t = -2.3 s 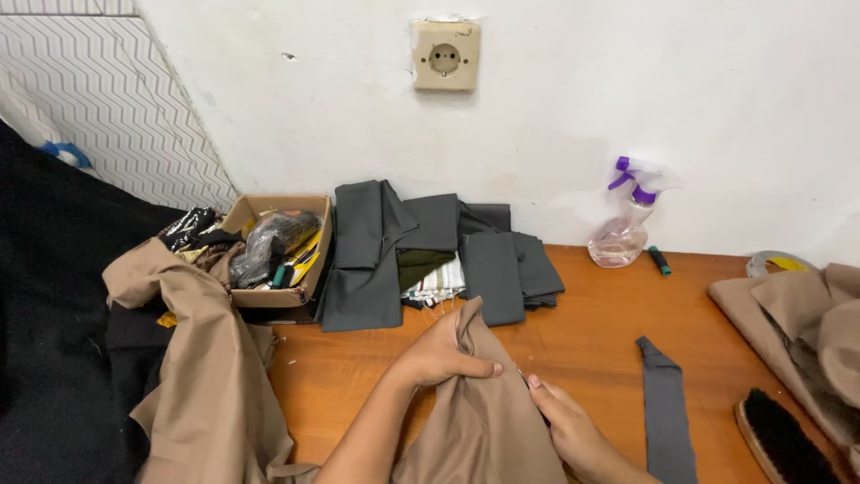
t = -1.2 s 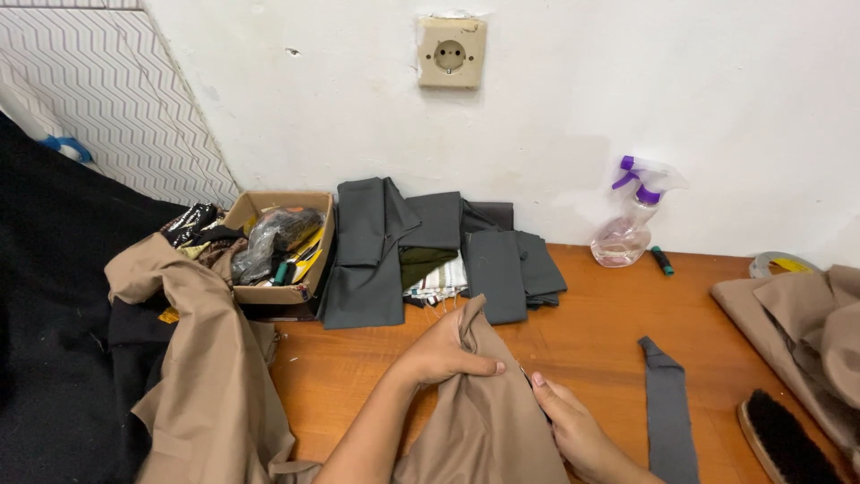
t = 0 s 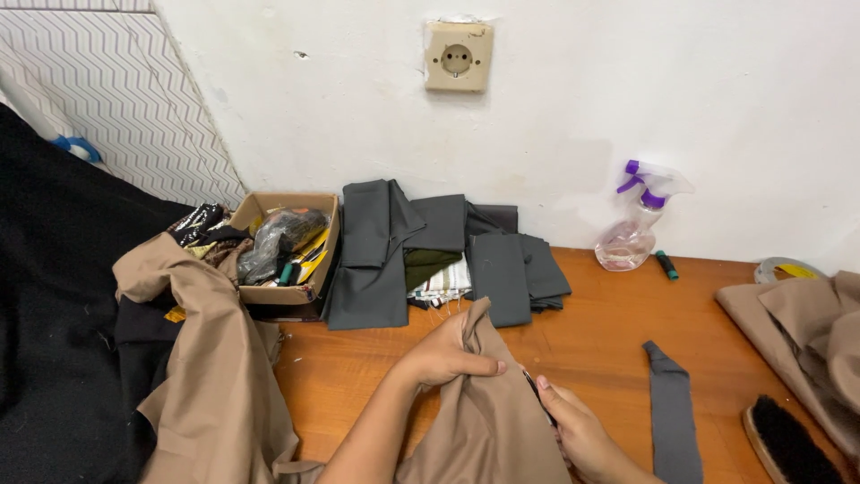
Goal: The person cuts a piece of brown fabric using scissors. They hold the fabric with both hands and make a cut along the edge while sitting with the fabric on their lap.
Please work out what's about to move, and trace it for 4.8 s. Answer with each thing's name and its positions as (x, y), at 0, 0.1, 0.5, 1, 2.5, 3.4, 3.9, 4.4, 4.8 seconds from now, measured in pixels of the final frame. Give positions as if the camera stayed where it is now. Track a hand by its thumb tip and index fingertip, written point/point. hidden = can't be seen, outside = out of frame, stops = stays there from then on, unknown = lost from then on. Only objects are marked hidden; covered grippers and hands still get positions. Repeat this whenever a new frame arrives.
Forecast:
right hand: (539, 374)/(502, 396) (539, 373)/(507, 399) (536, 377)/(527, 415) (538, 374)/(499, 386) (540, 374)/(544, 419) (537, 373)/(544, 420) (538, 372)/(501, 399) (538, 374)/(498, 399) (537, 375)/(501, 408)

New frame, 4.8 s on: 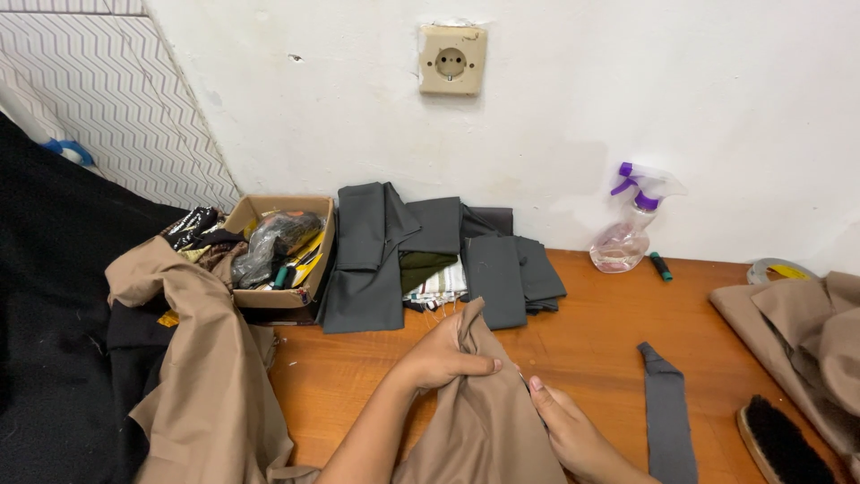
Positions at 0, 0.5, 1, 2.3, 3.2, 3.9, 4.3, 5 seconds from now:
left hand: (499, 364)/(477, 301) (500, 364)/(479, 302) (504, 374)/(483, 306) (507, 378)/(486, 309) (509, 379)/(489, 309) stops
right hand: (533, 377)/(497, 410) (535, 375)/(517, 410) (533, 374)/(499, 405) (533, 374)/(496, 396) (534, 373)/(495, 392) (534, 374)/(496, 381) (538, 373)/(503, 379) (537, 372)/(502, 389)

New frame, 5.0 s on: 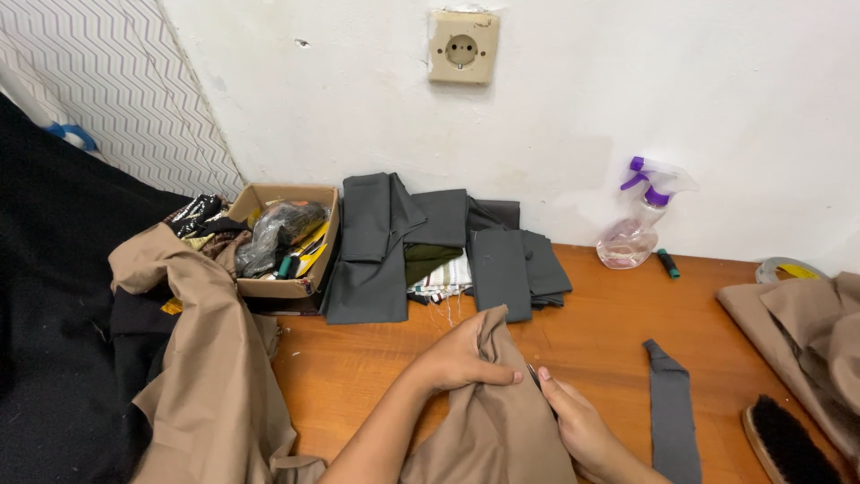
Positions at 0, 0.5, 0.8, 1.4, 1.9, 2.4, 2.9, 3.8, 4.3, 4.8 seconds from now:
left hand: (519, 375)/(499, 309) (520, 377)/(499, 310) (520, 378)/(501, 310) (521, 378)/(501, 310) (523, 382)/(505, 313) (525, 381)/(504, 311) (523, 381)/(505, 313) (525, 382)/(506, 312) (524, 382)/(506, 312) (524, 363)/(507, 342)

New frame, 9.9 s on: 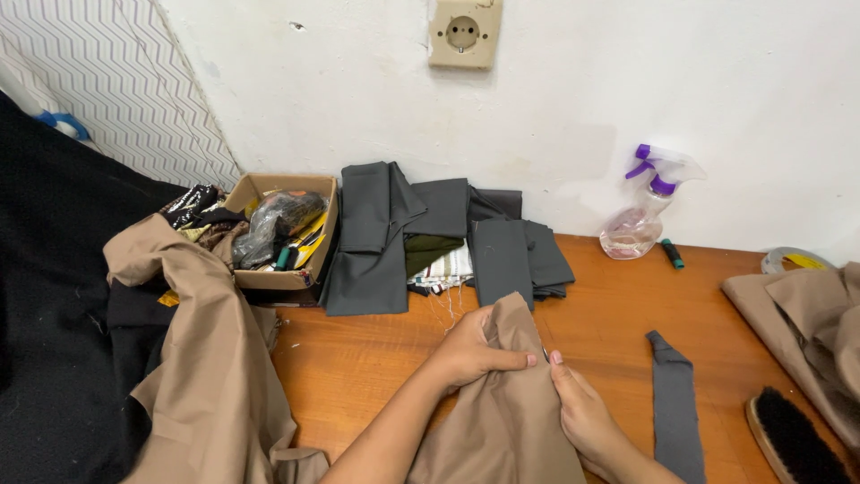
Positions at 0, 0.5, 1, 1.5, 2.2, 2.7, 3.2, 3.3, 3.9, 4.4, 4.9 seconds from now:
brown fabric piece: (507, 410) (505, 411) (509, 411) (506, 411) (520, 418) stops
small black thread snips: (547, 359) (547, 360) (565, 364) (567, 365) (561, 377) (561, 376) (561, 376) (562, 378) (559, 365) (562, 372) (558, 366)
left hand: (536, 359)/(519, 336) (534, 359)/(522, 333) (530, 327)/(496, 352) (514, 313)/(525, 323) (547, 355)/(533, 340) (554, 347)/(536, 343) (550, 348)/(534, 344) (551, 349)/(538, 343) stops
right hand: (558, 353)/(526, 357) (556, 355)/(532, 355) (539, 366)/(540, 380) (536, 368)/(549, 383) (565, 363)/(541, 347) (561, 350)/(540, 379) (560, 350)/(537, 380) (562, 352)/(529, 372) (562, 349)/(524, 359) (562, 347)/(520, 353) (564, 349)/(526, 348)

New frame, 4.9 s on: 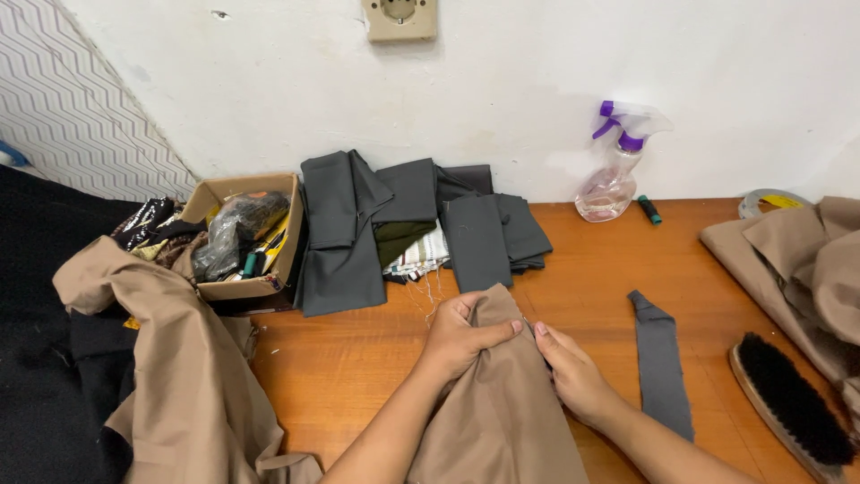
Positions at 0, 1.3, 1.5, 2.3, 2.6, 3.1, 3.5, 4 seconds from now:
left hand: (522, 323)/(513, 318) (526, 331)/(514, 309) (526, 330)/(515, 311) (528, 333)/(516, 308) (529, 334)/(516, 311) (502, 299)/(511, 303) (515, 312)/(513, 305) (519, 315)/(515, 308)
right hand: (539, 321)/(504, 325) (539, 320)/(507, 324) (537, 319)/(497, 333) (542, 319)/(510, 325) (539, 318)/(497, 326) (521, 337)/(502, 331) (541, 324)/(518, 338) (544, 318)/(509, 318)

